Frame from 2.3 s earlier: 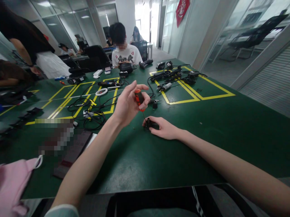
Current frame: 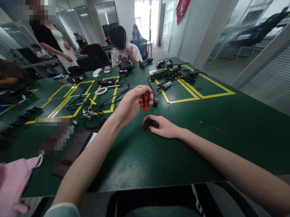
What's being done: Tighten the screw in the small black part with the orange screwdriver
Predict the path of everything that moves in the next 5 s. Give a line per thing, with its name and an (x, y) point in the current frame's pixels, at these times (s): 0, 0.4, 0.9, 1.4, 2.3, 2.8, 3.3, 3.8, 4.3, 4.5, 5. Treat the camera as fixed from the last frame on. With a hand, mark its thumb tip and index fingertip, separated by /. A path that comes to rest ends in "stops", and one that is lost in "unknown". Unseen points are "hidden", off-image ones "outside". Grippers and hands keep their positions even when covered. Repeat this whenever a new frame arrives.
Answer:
left hand: (150, 86)/(148, 92) (145, 79)/(150, 92) (149, 81)/(153, 97) (146, 80)/(151, 93) (150, 86)/(145, 91) (152, 90)/(142, 91) (151, 87)/(147, 91) (143, 83)/(148, 87) (139, 79)/(147, 90) (149, 85)/(145, 91) (142, 82)/(147, 90)
right hand: (149, 128)/(143, 125) (149, 128)/(143, 126) (150, 128)/(143, 126) (149, 128)/(143, 125) (149, 128)/(143, 125) (149, 128)/(143, 125) (148, 127)/(143, 125) (148, 124)/(143, 118) (148, 124)/(143, 120) stops

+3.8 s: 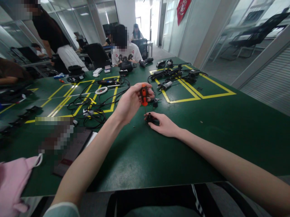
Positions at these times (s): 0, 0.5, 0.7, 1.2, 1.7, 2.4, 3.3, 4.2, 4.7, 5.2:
left hand: (144, 83)/(149, 87) (139, 79)/(148, 89) (150, 84)/(146, 91) (142, 81)/(147, 90) (141, 78)/(150, 89) (143, 82)/(149, 90) (147, 84)/(144, 89) (153, 87)/(147, 90) (151, 86)/(142, 90) (149, 84)/(141, 90)
right hand: (148, 124)/(143, 118) (148, 124)/(143, 120) (149, 125)/(143, 120) (149, 125)/(143, 121) (148, 124)/(144, 121) (149, 124)/(144, 121) (149, 125)/(143, 121) (149, 115)/(146, 116) (148, 117)/(148, 119) (146, 118)/(151, 119)

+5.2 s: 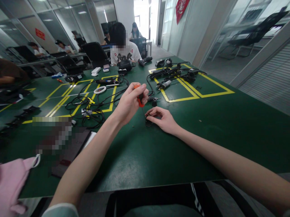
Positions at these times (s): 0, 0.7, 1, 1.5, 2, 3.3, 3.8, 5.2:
left hand: (148, 83)/(140, 89) (150, 85)/(142, 91) (141, 79)/(148, 89) (144, 79)/(152, 90) (144, 80)/(151, 90) (146, 78)/(149, 89) (150, 85)/(150, 90) (140, 82)/(148, 89)
right hand: (145, 117)/(151, 118) (146, 124)/(145, 119) (146, 125)/(144, 119) (146, 125)/(144, 119) (147, 125)/(142, 120) (148, 126)/(142, 121) (152, 127)/(141, 120) (147, 127)/(143, 120)

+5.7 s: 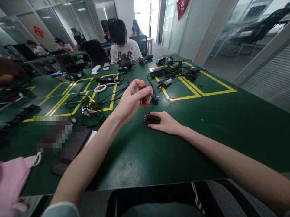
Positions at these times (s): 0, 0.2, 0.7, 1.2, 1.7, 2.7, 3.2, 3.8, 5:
left hand: (156, 88)/(144, 87) (149, 82)/(148, 85) (149, 80)/(151, 90) (148, 74)/(153, 92) (157, 84)/(150, 92) (146, 75)/(151, 90) (150, 81)/(148, 90) (150, 85)/(147, 90) (146, 77)/(148, 87)

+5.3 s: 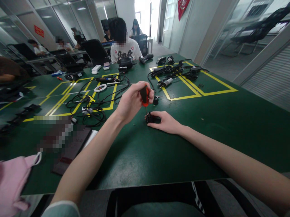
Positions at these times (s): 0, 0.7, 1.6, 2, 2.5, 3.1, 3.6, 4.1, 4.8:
left hand: (146, 77)/(148, 90) (147, 78)/(146, 88) (146, 78)/(148, 90) (141, 73)/(150, 88) (143, 73)/(149, 87) (147, 75)/(147, 88) (145, 81)/(150, 88) (150, 84)/(147, 88) (149, 80)/(150, 88)

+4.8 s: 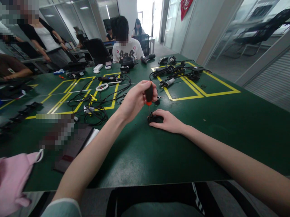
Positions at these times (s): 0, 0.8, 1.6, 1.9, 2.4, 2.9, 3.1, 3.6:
orange and black screwdriver: (149, 98) (147, 98) (143, 98) (143, 96) (146, 97) (147, 99) (145, 96) (144, 97)
left hand: (152, 80)/(152, 88) (150, 82)/(149, 86) (148, 80)/(143, 85) (139, 77)/(149, 85) (148, 75)/(151, 87) (152, 82)/(148, 88) (143, 72)/(152, 89) (142, 75)/(148, 89)

